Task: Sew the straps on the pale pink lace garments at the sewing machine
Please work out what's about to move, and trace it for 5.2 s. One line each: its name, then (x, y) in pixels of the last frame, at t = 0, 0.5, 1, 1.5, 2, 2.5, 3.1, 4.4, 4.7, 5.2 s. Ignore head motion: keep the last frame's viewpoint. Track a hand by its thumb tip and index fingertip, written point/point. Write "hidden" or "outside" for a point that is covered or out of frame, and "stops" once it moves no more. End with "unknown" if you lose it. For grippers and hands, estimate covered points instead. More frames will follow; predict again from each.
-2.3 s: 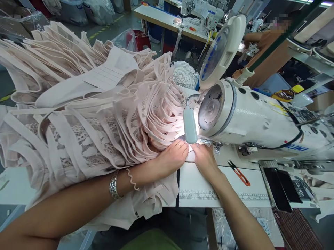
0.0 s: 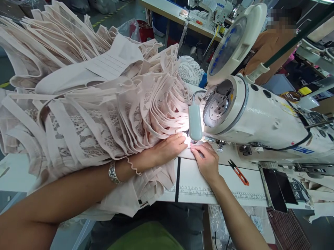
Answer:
pale pink lace garment: (152, 181) (153, 180) (152, 178) (153, 178) (154, 178) (156, 180) (157, 172) (157, 171) stops
left hand: (182, 144)/(182, 149) (181, 144)/(179, 150) (179, 145)/(183, 146) (183, 141)/(187, 142) (180, 141)/(179, 144) (179, 140)/(177, 142) (181, 133)/(183, 139) (182, 133)/(182, 138) (179, 130)/(182, 132) (179, 130)/(187, 131)
right hand: (194, 147)/(190, 149) (198, 152)/(186, 150) (199, 151)/(187, 149) (199, 151)/(187, 144) (199, 150)/(187, 139) (199, 147)/(192, 137) (200, 146)/(190, 143) (199, 147)/(189, 137) (198, 146)/(188, 135) (199, 146)/(190, 138)

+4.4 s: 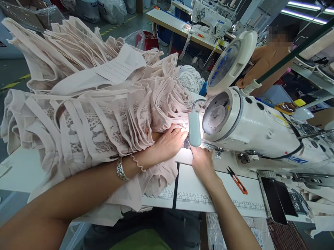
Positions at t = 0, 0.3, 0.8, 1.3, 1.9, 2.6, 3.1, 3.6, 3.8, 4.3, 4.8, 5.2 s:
pale pink lace garment: hidden hidden hidden hidden hidden hidden hidden (160, 146) (160, 142) (134, 187) (133, 190) (132, 191)
left hand: (182, 139)/(182, 143) (179, 135)/(182, 138) (179, 136)/(187, 136) (180, 136)/(185, 138) (180, 136)/(184, 139) (180, 136)/(183, 139) unknown
right hand: (198, 154)/(188, 142) (197, 152)/(188, 141) (199, 152)/(189, 144) (199, 153)/(189, 144) (198, 155)/(188, 143) (197, 151)/(187, 143) (191, 150)/(188, 143) (187, 163)/(179, 154) (209, 150)/(208, 149) (218, 154)/(216, 154) (214, 153)/(212, 153) (180, 162)/(174, 158)

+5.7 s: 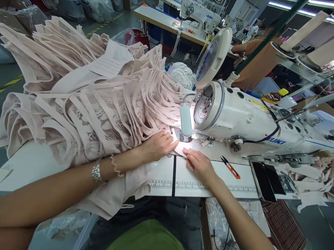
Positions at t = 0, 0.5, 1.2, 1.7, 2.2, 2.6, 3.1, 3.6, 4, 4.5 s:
pale pink lace garment: (133, 182) (140, 189) (142, 191) (143, 191) (142, 191) (143, 190) (144, 189) stops
left hand: (171, 145)/(175, 143) (173, 150)/(172, 152) (172, 149)/(176, 145) (176, 149)/(181, 147) (176, 153)/(185, 151) (177, 152)/(184, 148) (177, 145)/(177, 148) (181, 150)/(183, 150) stops
right hand: (191, 157)/(183, 157) (208, 143)/(205, 144) (192, 148)/(190, 150) (196, 146)/(193, 147) (187, 146)/(186, 148) (189, 145)/(186, 148) (184, 150)/(182, 143) (190, 145)/(183, 138) stops

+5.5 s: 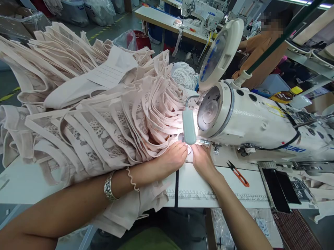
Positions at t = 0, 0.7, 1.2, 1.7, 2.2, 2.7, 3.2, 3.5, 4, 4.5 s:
pale pink lace garment: (146, 197) (146, 193) (147, 185) (148, 180) (147, 183) stops
left hand: (184, 153)/(187, 152) (184, 149)/(183, 151) (179, 144)/(176, 149) (180, 140)/(183, 143) (179, 145)/(178, 150) (177, 145)/(176, 151) (180, 149)/(183, 150) (180, 150)/(180, 155) stops
right hand: (196, 149)/(186, 145) (196, 150)/(185, 145) (198, 150)/(186, 143) (189, 150)/(187, 145) (188, 151)/(185, 146) (189, 151)/(185, 146) (191, 151)/(187, 150) (188, 151)/(186, 155) (192, 151)/(187, 152) (196, 155)/(186, 151)

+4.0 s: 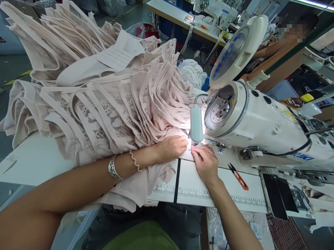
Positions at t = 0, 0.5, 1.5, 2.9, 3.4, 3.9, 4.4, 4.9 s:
left hand: (183, 146)/(181, 151) (182, 145)/(181, 151) (181, 146)/(184, 149) (179, 140)/(178, 145) (177, 136)/(180, 135) (180, 134)/(182, 134) (181, 139)/(176, 145) (182, 142)/(179, 149)
right hand: (195, 150)/(190, 151) (199, 154)/(189, 149) (199, 153)/(188, 151) (201, 151)/(191, 141) (201, 147)/(193, 144) (202, 149)/(191, 139) (198, 149)/(189, 142) (199, 149)/(189, 140)

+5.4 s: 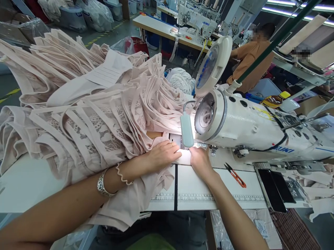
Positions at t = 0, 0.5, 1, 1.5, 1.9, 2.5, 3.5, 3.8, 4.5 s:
pale pink lace garment: hidden hidden hidden (152, 205) (152, 199) (152, 199) stops
left hand: (176, 151)/(174, 157) (169, 145)/(170, 149) (172, 144)/(175, 148) (179, 165)/(184, 159) (177, 159)/(179, 157) (176, 162)/(185, 158) (180, 159)/(182, 158) (181, 159)/(186, 156) (182, 156)/(186, 153)
right hand: (195, 153)/(185, 145) (200, 146)/(197, 145) (213, 153)/(210, 152) (192, 154)/(191, 158) (197, 154)/(193, 156) (190, 155)/(187, 156) (190, 154)/(183, 148) (195, 154)/(184, 146) (194, 152)/(185, 146)

